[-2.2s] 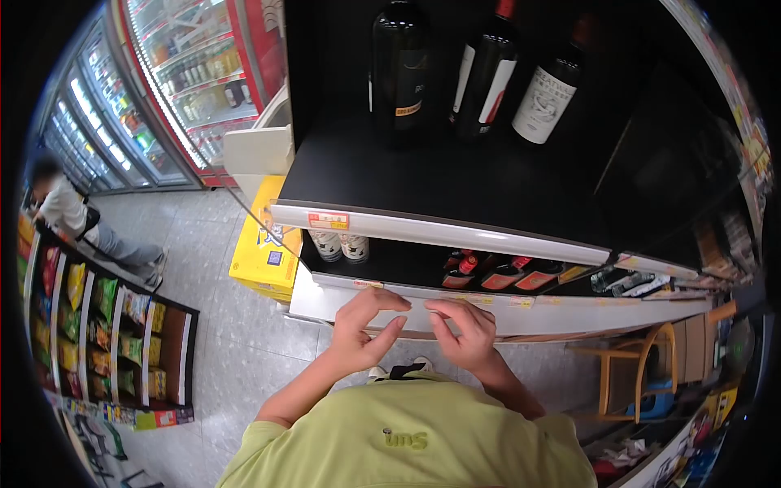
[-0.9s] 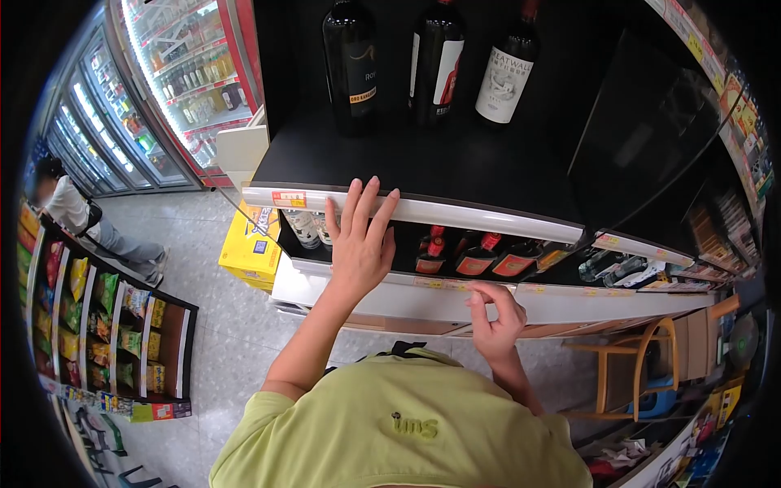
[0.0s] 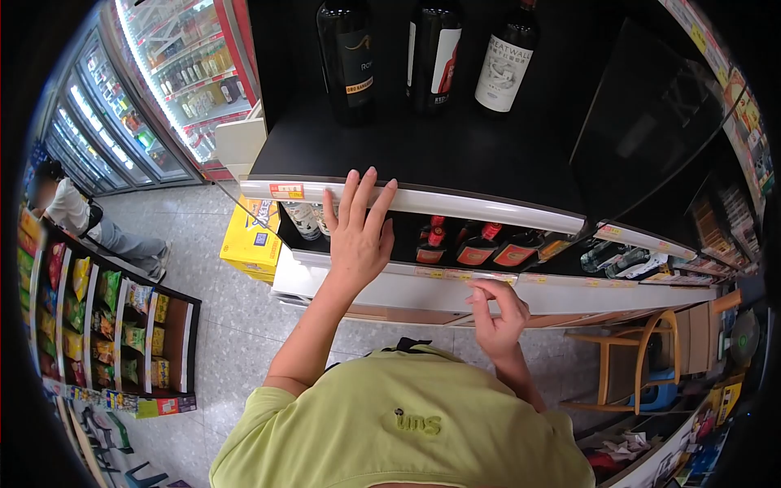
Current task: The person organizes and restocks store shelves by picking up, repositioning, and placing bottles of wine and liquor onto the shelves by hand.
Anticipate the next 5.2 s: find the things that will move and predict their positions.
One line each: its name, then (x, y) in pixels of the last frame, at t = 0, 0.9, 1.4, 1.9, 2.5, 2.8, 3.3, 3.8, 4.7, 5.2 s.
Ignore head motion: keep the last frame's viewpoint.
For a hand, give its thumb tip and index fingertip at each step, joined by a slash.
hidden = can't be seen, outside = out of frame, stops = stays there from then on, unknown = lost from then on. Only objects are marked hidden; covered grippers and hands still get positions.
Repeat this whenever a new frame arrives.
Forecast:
Greatwall wine bottle with white label: (506, 62) (506, 62) (506, 66) (540, 100) (597, 206) (600, 295) (626, 348) (603, 355) (585, 354) (626, 315)
left hand: (383, 225)/(392, 183) (383, 224)/(394, 186) (386, 224)/(397, 185) (393, 224)/(402, 187) (395, 224)/(405, 187) (395, 223)/(403, 186) (409, 244)/(424, 220) (564, 333)/(563, 289) (532, 325)/(540, 315) (580, 331)/(577, 314)
right hand: (475, 290)/(477, 281) (556, 52)/(563, 45) outside/(528, 9) (553, 31)/(559, 39) (656, 209)/(653, 205) (691, 350)/(691, 329) (671, 393)/(668, 381) (678, 377)/(668, 373) (583, 384)/(616, 322) (642, 325)/(643, 289)

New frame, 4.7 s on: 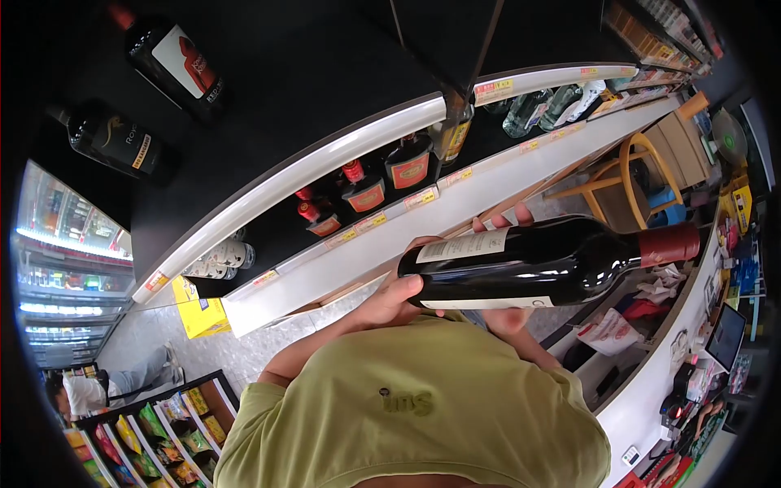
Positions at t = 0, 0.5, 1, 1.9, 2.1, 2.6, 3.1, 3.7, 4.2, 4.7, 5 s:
Greatwall wine bottle with white label: (531, 265) (572, 183) (590, 70) outside outside outside stops
left hand: (417, 279)/(447, 242) (503, 245)/(505, 210) (489, 246)/(494, 217) (450, 258)/(451, 237) (448, 256)/(449, 236) (437, 249)/(439, 230) (421, 246)/(426, 227) (392, 265)/(396, 238) (211, 123)/(146, 116) (207, 53)/(156, 81) (207, 58)/(161, 76)
right hand: (523, 334)/(548, 214) (596, 199)/(578, 140) (623, 39)/(590, 23) outside outside outside (571, 29)/(569, 10) (452, 185)/(445, 178) (457, 194)/(451, 196) (484, 192)/(482, 196) (496, 180)/(489, 191)

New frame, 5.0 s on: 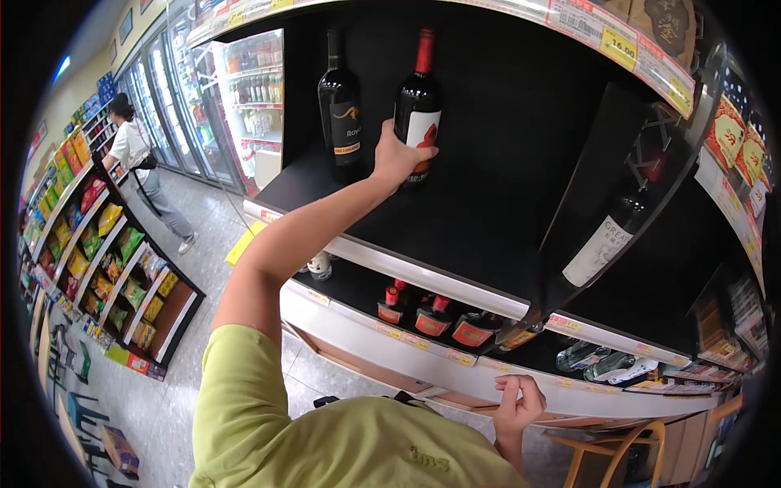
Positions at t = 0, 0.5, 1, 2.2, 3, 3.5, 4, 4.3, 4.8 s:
Knock Knock wine bottle with red hoodie label: (417, 122) (437, 151) (472, 375) (518, 449) (593, 466) (680, 379) (704, 328) (695, 317) (695, 303)
left hand: (436, 152)/(403, 124) (417, 175)/(411, 124) (448, 333)/(461, 343) (468, 434)/(475, 443) (557, 455)/(562, 436) (522, 396)/(528, 398) (537, 385)/(538, 384) stops
right hand: (514, 377)/(505, 381) (501, 360)/(507, 347) outside/(541, 455) (593, 436)/(587, 429) (643, 472)/(640, 467) (713, 430)/(716, 410) (737, 329)/(734, 330) (737, 298)/(733, 298) (730, 259)/(725, 258)

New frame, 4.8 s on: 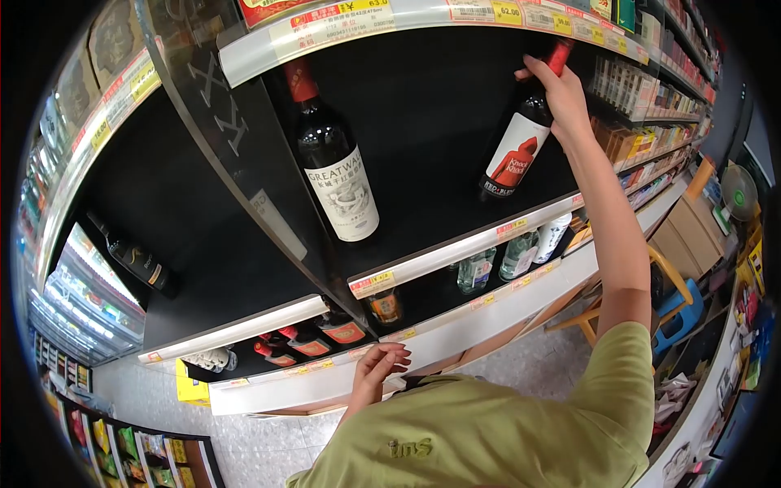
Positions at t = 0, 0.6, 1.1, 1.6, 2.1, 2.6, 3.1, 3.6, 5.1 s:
Knock Knock wine bottle with red hoodie label: (521, 140) (497, 141) (493, 146) (489, 151) (490, 148) (493, 152) (491, 138) stops
right hand: (527, 58)/(524, 63) (473, 57)/(477, 64) unknown

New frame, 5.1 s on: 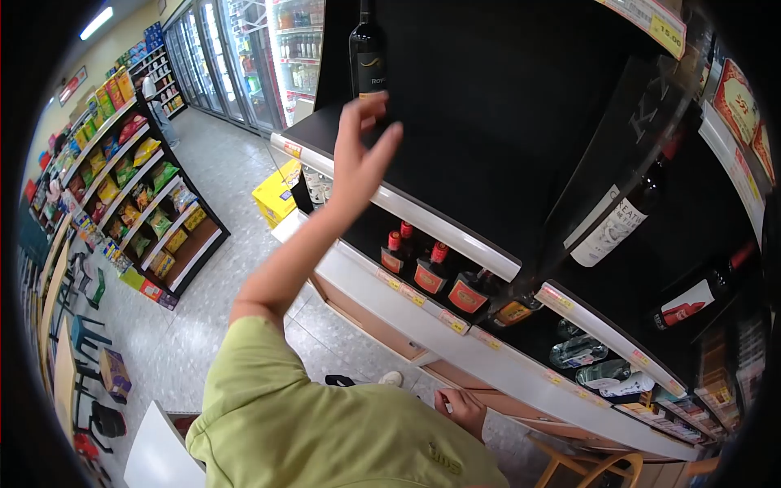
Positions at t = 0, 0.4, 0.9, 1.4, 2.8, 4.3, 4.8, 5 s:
dark wine bottle with black and gold label: (369, 67) (370, 67) (374, 69) (307, 102) (468, 435) (711, 417) (717, 373) (720, 368)
left hand: (399, 130)/(384, 99) (379, 21)/(346, 6) (380, 5)/(374, 8) (268, 60)/(274, 72) (399, 401)/(448, 411) (551, 414)/(559, 408) (572, 391)/(575, 389) (577, 394)/(578, 392)
right hand: (438, 394)/(442, 394) (438, 396)/(442, 398) (414, 354)/(418, 352) (398, 340)/(401, 338) (444, 427)/(507, 422) unknown

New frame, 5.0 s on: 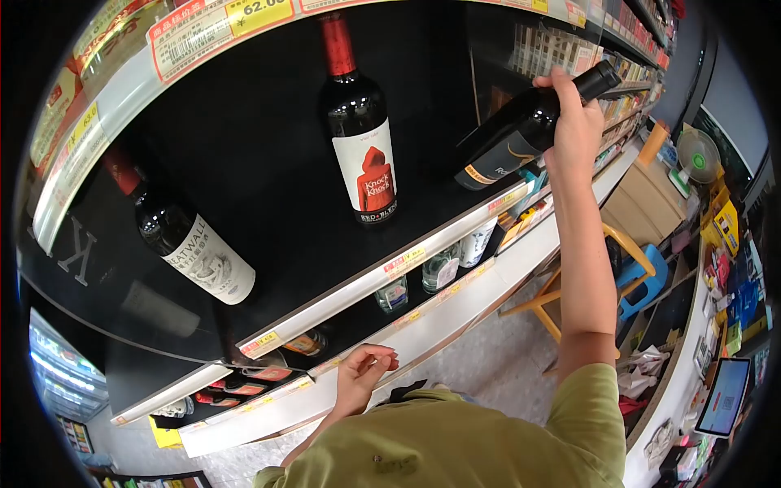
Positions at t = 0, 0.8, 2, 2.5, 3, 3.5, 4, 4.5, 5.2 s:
Knock Knock wine bottle with red hoodie label: (361, 149) (361, 149) (361, 149) (361, 149) (361, 149) (368, 161) (367, 166) (361, 160) (361, 160)
dark wine bottle with black and gold label: (519, 137) (503, 126) (494, 123) stops
left hand: (387, 360)/(389, 354) (394, 349)/(396, 346) (392, 356)/(394, 352) (394, 362)/(396, 357) (399, 362)/(400, 357) (390, 364)/(393, 359) (389, 367)/(392, 361) (387, 372)/(390, 367) (372, 385)/(376, 380)
right hand: (559, 73)/(553, 76) (520, 44)/(514, 46) (473, 41)/(472, 58) (473, 41)/(471, 43) (518, 105)/(536, 90) (348, 195)/(377, 142) (349, 198)/(369, 161) (250, 292)/(247, 224) (195, 295)/(201, 245)

